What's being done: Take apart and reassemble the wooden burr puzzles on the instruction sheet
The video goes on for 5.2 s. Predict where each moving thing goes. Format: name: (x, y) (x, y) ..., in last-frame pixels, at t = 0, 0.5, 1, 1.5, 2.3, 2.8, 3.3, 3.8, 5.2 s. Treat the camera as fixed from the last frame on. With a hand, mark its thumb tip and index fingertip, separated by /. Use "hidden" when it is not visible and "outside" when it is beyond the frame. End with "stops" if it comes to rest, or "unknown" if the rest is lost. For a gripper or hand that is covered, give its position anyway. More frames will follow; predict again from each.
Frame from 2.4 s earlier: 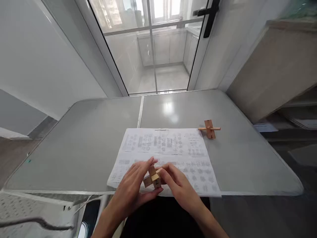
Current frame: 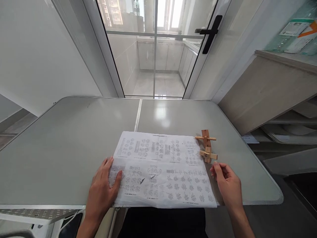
flat wooden piece with closed slot: (206, 138) (206, 138) (206, 138) (203, 136) (170, 141) (158, 140) stops
flat notched wooden piece: (206, 138) (206, 138) (206, 138) (204, 136) (169, 141) (158, 140) stops
flat notched wooden piece: (206, 138) (206, 138) (206, 138) (204, 136) (170, 141) (158, 140) (157, 141) (157, 141) (157, 138)
left hand: (121, 172)/(113, 158) (120, 171)/(113, 157) (119, 171)/(113, 157) (119, 171)/(113, 158) (123, 170)/(118, 156) (163, 151)/(161, 129) (162, 153)/(160, 130) (162, 151)/(158, 127) (160, 150)/(156, 126)
right hand: (213, 162)/(212, 170) (214, 161)/(212, 168) (223, 156)/(220, 161) (211, 135)/(209, 136) (180, 135)/(177, 134) (167, 136)/(165, 135) (164, 139)/(164, 140) (165, 139)/(165, 140) (162, 143)/(163, 140)

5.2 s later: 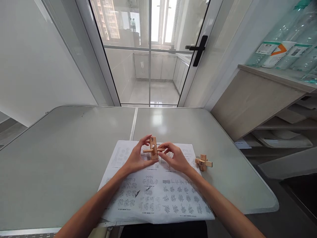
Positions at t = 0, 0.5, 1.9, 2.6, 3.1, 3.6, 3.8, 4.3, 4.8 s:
flat wooden piece with closed slot: (154, 151) (153, 151) (150, 153) (164, 153) (164, 156) (163, 158) (163, 158) (161, 159) (147, 146)
flat notched wooden piece: (154, 149) (154, 149) (159, 155) (159, 155) (159, 155) (159, 155) (158, 155) (158, 158) (142, 148)
flat notched wooden piece: (154, 147) (152, 145) (149, 146) (149, 145) (151, 151) (152, 152) (152, 152) (141, 150) (131, 149)
left hand: (157, 160)/(152, 136) (156, 158)/(152, 138) (156, 155)/(153, 141) (150, 149)/(152, 145) (152, 152)/(151, 150) (154, 153)/(152, 151) (159, 158)/(157, 150) (159, 161)/(164, 150) (140, 147)/(144, 140)
right hand: (159, 153)/(159, 149) (164, 148)/(162, 140) (160, 153)/(159, 157) (171, 142)/(166, 149) (169, 145)/(168, 152) (167, 145)/(167, 149) (166, 146)/(164, 148) (164, 149)/(161, 147) (164, 150)/(162, 147)

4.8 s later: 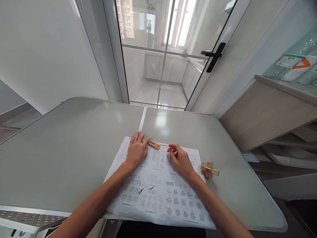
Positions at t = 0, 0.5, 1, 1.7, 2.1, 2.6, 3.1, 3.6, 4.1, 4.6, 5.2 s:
chunky wooden burr puzzle: (209, 170) (209, 170) (209, 170) (209, 170) (197, 161) (161, 149) (161, 151) (162, 152) (162, 152) (161, 152) (160, 155)
flat wooden piece with closed slot: (154, 145) (153, 145) (148, 142) (144, 140) (139, 138) stops
flat notched wooden piece: (150, 145) (137, 135) (134, 135) (126, 135) (129, 138) stops
flat notched wooden piece: (140, 146) (130, 144) (128, 143) (123, 145) (128, 148) stops
left hand: (146, 145)/(151, 139) (159, 151)/(154, 143) (151, 144)/(148, 135) (146, 141)/(144, 133) (160, 150)/(160, 142) (164, 155)/(162, 143) (165, 156)/(162, 148) (167, 159)/(163, 153) (163, 151)/(165, 149) (162, 148)/(164, 148) (158, 143)/(156, 153)
right hand: (171, 150)/(168, 148) (170, 152)/(167, 149) (170, 152)/(167, 150) (214, 170)/(217, 163) (203, 163)/(201, 162) (166, 150)/(163, 148) (167, 154)/(166, 150) (169, 155)/(167, 150) (167, 156)/(164, 149) (167, 156)/(166, 149) (160, 169)/(161, 148)

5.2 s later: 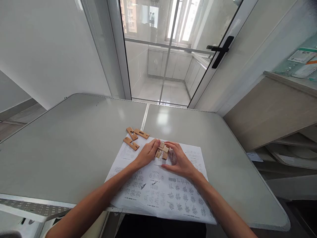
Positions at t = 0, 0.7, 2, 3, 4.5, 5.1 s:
chunky wooden burr puzzle: (162, 151) (167, 157) (165, 151) hidden (146, 144) (146, 144)
left hand: (160, 140)/(158, 150) (165, 148)/(160, 156) (161, 144)/(159, 144) (158, 147)/(162, 145) (166, 158)/(169, 161) (166, 159)/(169, 160)
right hand: (163, 165)/(163, 145) (164, 163)/(163, 149) (169, 159)/(164, 143) (168, 159)/(162, 144) (169, 159)/(160, 153) (169, 159)/(160, 152)

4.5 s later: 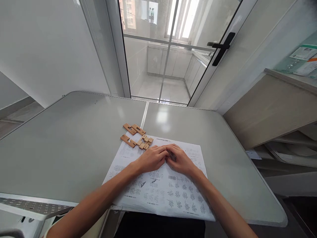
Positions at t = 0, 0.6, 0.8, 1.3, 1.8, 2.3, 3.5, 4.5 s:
left hand: (165, 157)/(168, 159) (165, 157)/(168, 159) (165, 157)/(168, 159) (165, 157)/(168, 159) (159, 144)/(161, 144) (140, 127)/(141, 125) (144, 133)/(137, 125) (142, 129)/(135, 118)

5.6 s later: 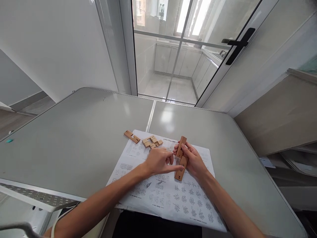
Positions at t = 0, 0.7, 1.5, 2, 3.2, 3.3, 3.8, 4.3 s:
flat wooden piece with closed slot: (181, 169) (178, 155) (171, 144) (173, 144) (174, 148) stops
flat notched wooden piece: (181, 147) (193, 141) (183, 141) (185, 143) (180, 142) (180, 142) (185, 140) (185, 140)
left hand: (184, 170)/(170, 165) (180, 152)/(178, 151) (174, 147)/(173, 140) (175, 148)/(175, 141) (174, 147)/(175, 146) (174, 147)/(175, 145) (144, 124)/(147, 127) (170, 150)/(168, 145)
right hand: (182, 144)/(178, 144) (195, 138)/(189, 140) (187, 140)/(184, 149) (185, 142)/(179, 143) (180, 147)/(178, 142) (180, 147)/(178, 143) (182, 145)/(184, 146) (183, 145)/(184, 146)

